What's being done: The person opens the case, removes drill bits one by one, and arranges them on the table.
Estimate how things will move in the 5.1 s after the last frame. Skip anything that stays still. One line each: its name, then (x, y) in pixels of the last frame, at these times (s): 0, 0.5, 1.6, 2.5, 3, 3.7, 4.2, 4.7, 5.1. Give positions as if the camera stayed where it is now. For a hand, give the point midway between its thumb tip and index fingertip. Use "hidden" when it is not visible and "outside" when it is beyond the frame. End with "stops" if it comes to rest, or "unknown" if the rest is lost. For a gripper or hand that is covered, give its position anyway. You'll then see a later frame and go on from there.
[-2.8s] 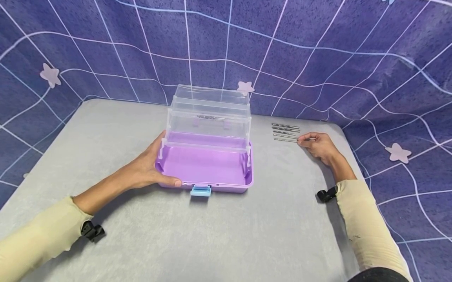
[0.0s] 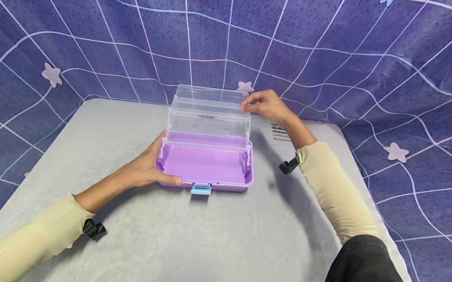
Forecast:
thin metal drill bit: hidden hidden (221, 116) (233, 102) (245, 103) (266, 109) (280, 121) (285, 136) (286, 144)
right hand: (236, 108) (229, 111) (229, 113) (240, 106) (253, 107) (276, 114) (289, 125) (293, 139) (295, 145)

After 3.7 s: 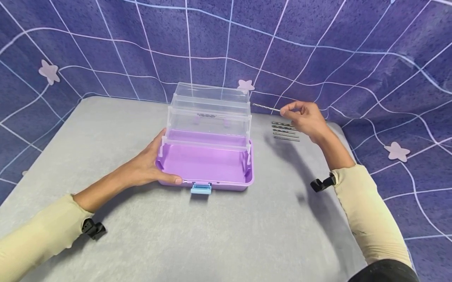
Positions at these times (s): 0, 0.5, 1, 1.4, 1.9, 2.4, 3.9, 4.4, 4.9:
thin metal drill bit: (267, 107) (280, 119) (286, 135) (287, 143) stops
right hand: (277, 113) (289, 124) (294, 138) (295, 144) (293, 144) (293, 144) (287, 128) (270, 115) (252, 107)

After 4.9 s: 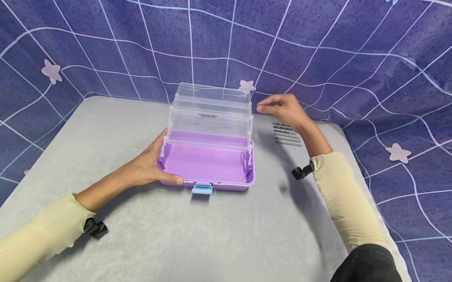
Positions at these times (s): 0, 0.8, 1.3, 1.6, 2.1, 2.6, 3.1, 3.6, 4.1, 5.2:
dark twist drill bit: (211, 115) (211, 115) (211, 115) (213, 113) (214, 110) (219, 99) (236, 99) (253, 105) (266, 113) (282, 136)
right hand: (253, 107) (224, 109) (221, 111) (222, 111) (223, 112) (227, 104) (244, 106) (262, 110) (274, 117) (289, 140)

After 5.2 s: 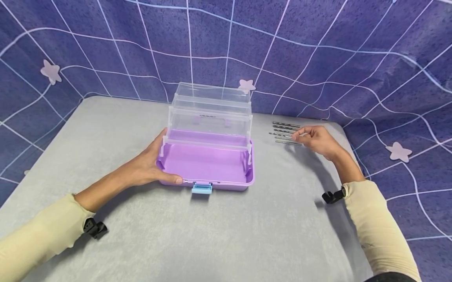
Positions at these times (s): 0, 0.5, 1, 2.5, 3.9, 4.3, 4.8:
dark twist drill bit: (282, 136) (287, 146) stops
right hand: (289, 139) (294, 147) (294, 148) (294, 146) (265, 114) (256, 108) (237, 103)

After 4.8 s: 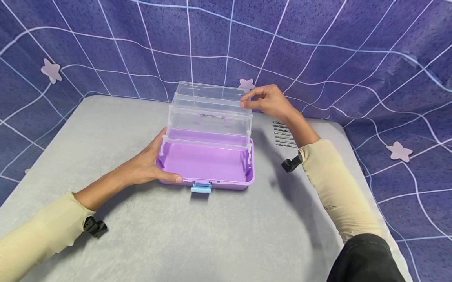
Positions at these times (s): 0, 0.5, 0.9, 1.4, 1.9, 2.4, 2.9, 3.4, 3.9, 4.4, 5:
short dark twist drill bit: (208, 115) (208, 115) (208, 115) (211, 113) (214, 111) (221, 101) (243, 98) (268, 107) (282, 131) (284, 147) (284, 148)
right hand: (236, 103) (220, 106) (219, 109) (218, 110) (219, 111) (227, 104) (249, 103) (272, 111) (286, 134) (289, 147) (289, 150)

